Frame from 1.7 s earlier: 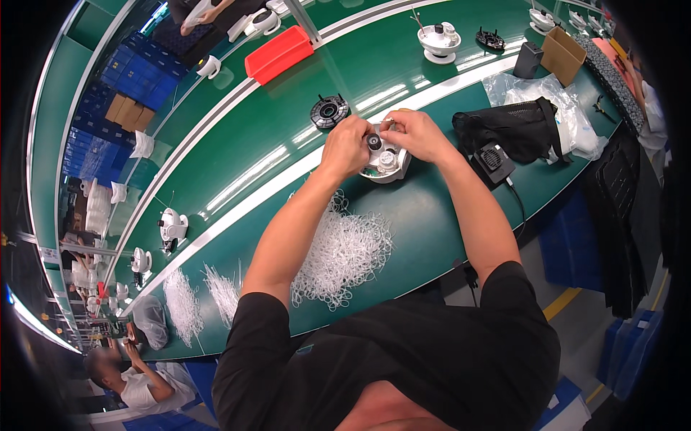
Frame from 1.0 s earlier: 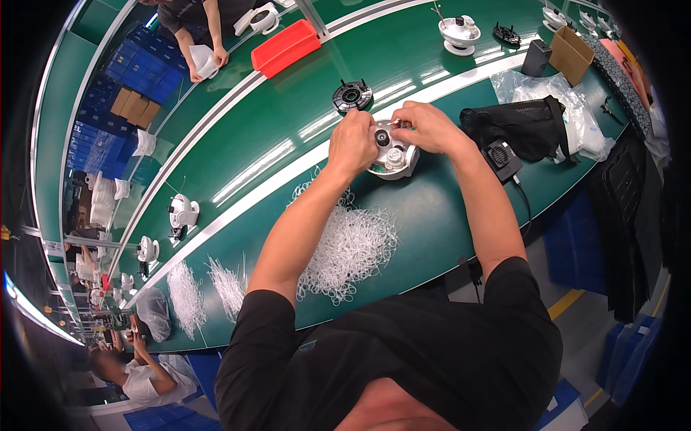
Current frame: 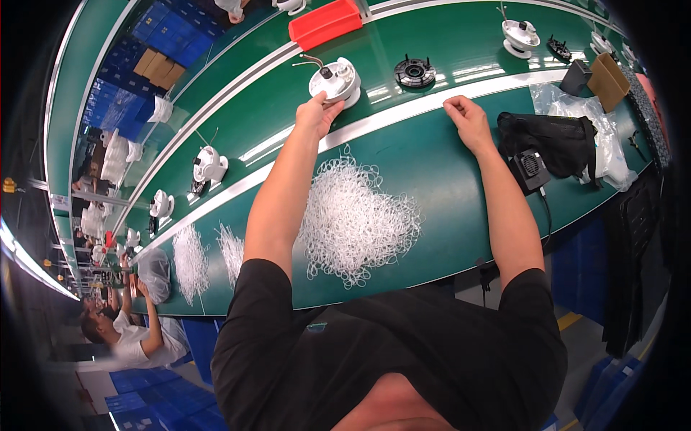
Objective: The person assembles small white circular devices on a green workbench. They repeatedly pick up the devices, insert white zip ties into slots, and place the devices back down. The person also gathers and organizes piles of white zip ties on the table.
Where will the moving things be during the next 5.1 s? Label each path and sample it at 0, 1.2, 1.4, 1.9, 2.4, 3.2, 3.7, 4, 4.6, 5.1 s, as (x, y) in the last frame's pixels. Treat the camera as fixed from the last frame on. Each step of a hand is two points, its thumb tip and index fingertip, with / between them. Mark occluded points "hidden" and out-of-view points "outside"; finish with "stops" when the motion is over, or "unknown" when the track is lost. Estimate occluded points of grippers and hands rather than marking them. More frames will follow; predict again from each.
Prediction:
white circular device: (336, 83) (517, 54) stops
white circular device: (209, 166) (209, 166) (209, 166) (209, 166) (209, 166) (317, 146) (410, 154) (422, 152) (439, 151) (441, 153)
left hand: (322, 92)/(331, 95) (345, 141)/(345, 137) (346, 146)/(348, 140) (325, 135)/(322, 137) (222, 150)/(226, 153) (341, 124)/(344, 122) (399, 133)/(401, 136) (379, 112)/(384, 109) (392, 89)/(397, 85) (410, 102)/(411, 101)
right hand: (446, 105)/(447, 106) (446, 108)/(446, 107) (447, 108)/(447, 108) (449, 107)/(450, 107) (448, 107)/(449, 106) (380, 115)/(382, 98) (430, 98)/(425, 96) (427, 102)/(421, 93) (426, 105)/(419, 102) (425, 104)/(419, 101)

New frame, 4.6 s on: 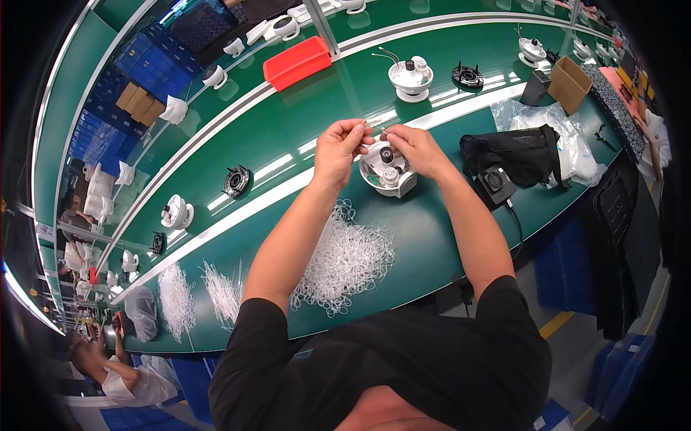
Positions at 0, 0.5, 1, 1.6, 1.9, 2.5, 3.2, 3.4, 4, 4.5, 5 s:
white circular device: (388, 168) (389, 170) (391, 170) (390, 170) (387, 175) (351, 121) (358, 98) stops
left hand: (359, 126)/(363, 123) (377, 138)/(377, 136) (376, 151)/(379, 147) (373, 149)/(372, 146) (367, 147)/(363, 146) (335, 124)/(339, 128) (348, 204)/(348, 193) (359, 197)/(358, 189) (365, 194)/(364, 185) (345, 157)/(344, 155) (361, 178)/(360, 178)
right hand: (391, 138)/(385, 137) (390, 138)/(385, 136) (397, 127)/(390, 129) (390, 152)/(390, 147) (392, 152)/(393, 147) (401, 128)/(400, 131) (394, 136)/(395, 133) (394, 136)/(395, 132) (392, 136)/(393, 134) (361, 159)/(359, 151) (365, 170)/(363, 165)

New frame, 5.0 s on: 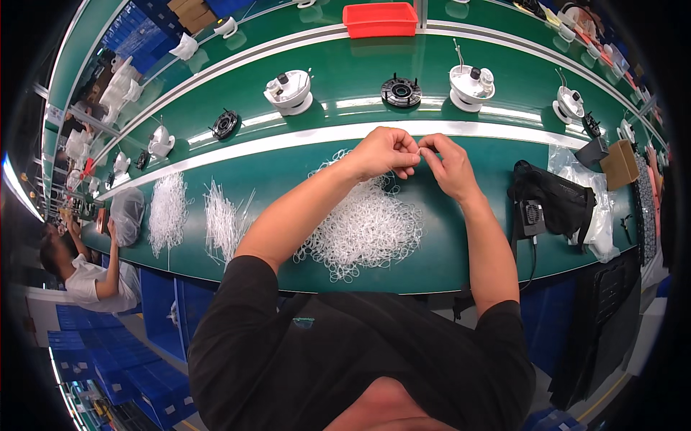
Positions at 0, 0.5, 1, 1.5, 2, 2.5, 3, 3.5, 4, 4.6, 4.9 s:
white circular device: (288, 92) (288, 92) (325, 78) (433, 127) (455, 144) (462, 154) (473, 154) (475, 155) stops
left hand: (418, 155)/(416, 155) (264, 55)/(266, 60) (306, 86)/(308, 86) (379, 119)/(385, 111) (404, 138)/(405, 135) (413, 124)/(410, 124) (445, 114)/(444, 108) (443, 112)/(445, 107) (444, 127)/(441, 125) (434, 135)/(439, 133) (436, 135)/(436, 131)
right hand: (425, 150)/(424, 145) (429, 140)/(429, 142) (429, 143)/(428, 138) (434, 133)/(436, 113) (461, 123)/(453, 123) (458, 128)/(452, 119) (457, 131)/(453, 125) (457, 131)/(453, 126) (453, 133)/(454, 119) (462, 125)/(458, 127) (450, 141)/(455, 136)

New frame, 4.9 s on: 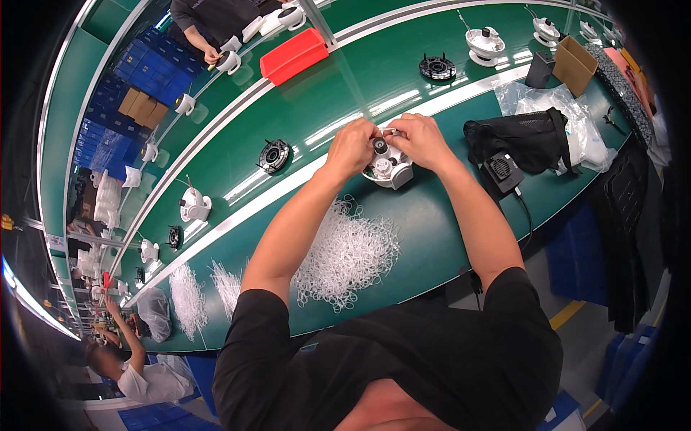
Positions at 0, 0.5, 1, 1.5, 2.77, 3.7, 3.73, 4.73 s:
white circular device: (387, 161) (385, 163) (384, 137) (368, 98) (469, 53) stops
white circular device: (194, 205) (194, 205) (194, 205) (194, 205) (194, 205) (194, 205) (194, 205) (268, 145)
left hand: (375, 141)/(374, 138) (372, 136)/(366, 133) (362, 132)/(364, 137) (344, 104)/(345, 107) (349, 197)/(345, 189) (363, 174)/(363, 170) (363, 173)/(363, 169) (267, 151)/(275, 150)
right hand: (389, 140)/(393, 133) (398, 141)/(400, 135) (417, 106)/(416, 110) (402, 114)/(403, 116) (397, 126)/(399, 125) (397, 127)/(400, 125) (398, 127)/(400, 125) (386, 130)/(384, 123)

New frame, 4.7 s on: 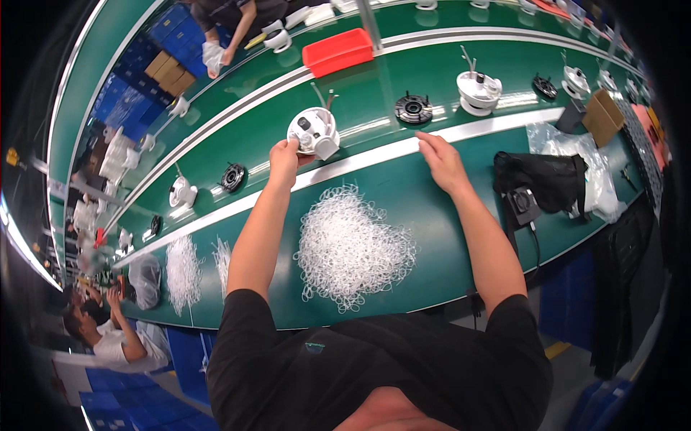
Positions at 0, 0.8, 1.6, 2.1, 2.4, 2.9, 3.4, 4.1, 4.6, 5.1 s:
white circular device: (314, 133) (434, 178) (434, 180) (432, 178) (429, 178) (420, 176) (407, 146) (388, 104) stops
left hand: (297, 139)/(304, 140) (375, 138)/(376, 134) (407, 147)/(404, 148) (400, 162)/(404, 159) (395, 163)/(400, 158) (391, 154)/(388, 151) (378, 140)/(381, 147) (383, 210)/(375, 202) (385, 208)/(382, 203) (321, 165)/(320, 163)
right hand: (422, 144)/(420, 136) (414, 145)/(411, 145) (415, 147)/(413, 144) (426, 136)/(417, 139) (414, 160)/(415, 157) (415, 163)/(416, 155) (435, 134)/(432, 137) (423, 146)/(424, 145) stops

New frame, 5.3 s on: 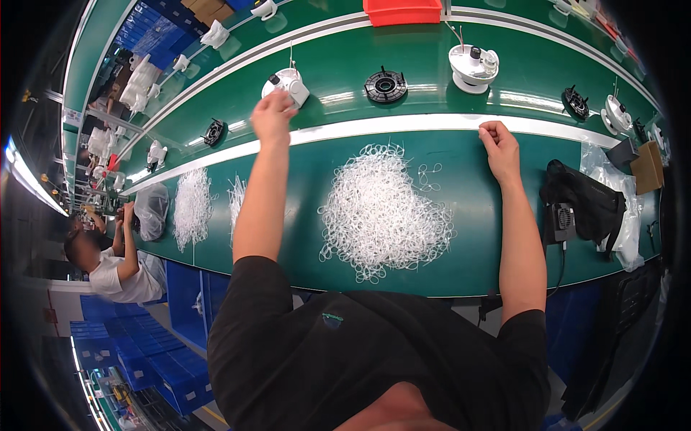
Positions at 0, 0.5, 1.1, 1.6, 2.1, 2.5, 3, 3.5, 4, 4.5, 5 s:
white circular device: (286, 87) (296, 83) (470, 127) (496, 159) (493, 160) (492, 160) (486, 159) (484, 158) (478, 157) (469, 133) (414, 64)
left hand: (282, 90)/(284, 92) (283, 89)/(286, 92) (435, 120)/(437, 122) (467, 151)/(462, 154) (474, 106)/(473, 103) (483, 121)/(482, 116) (480, 128)/(476, 126) (471, 133)/(471, 130) (467, 126)/(463, 121) (449, 115)/(448, 120) (409, 80)/(403, 89)
right hand: (482, 130)/(482, 129) (479, 131)/(479, 125) (482, 130)/(482, 113) (508, 119)/(499, 116) (500, 128)/(497, 118) (495, 128)/(492, 123) (496, 124)/(492, 120) (490, 135)/(491, 130) (487, 142)/(487, 135) (505, 122)/(502, 126) (494, 127)/(496, 126)

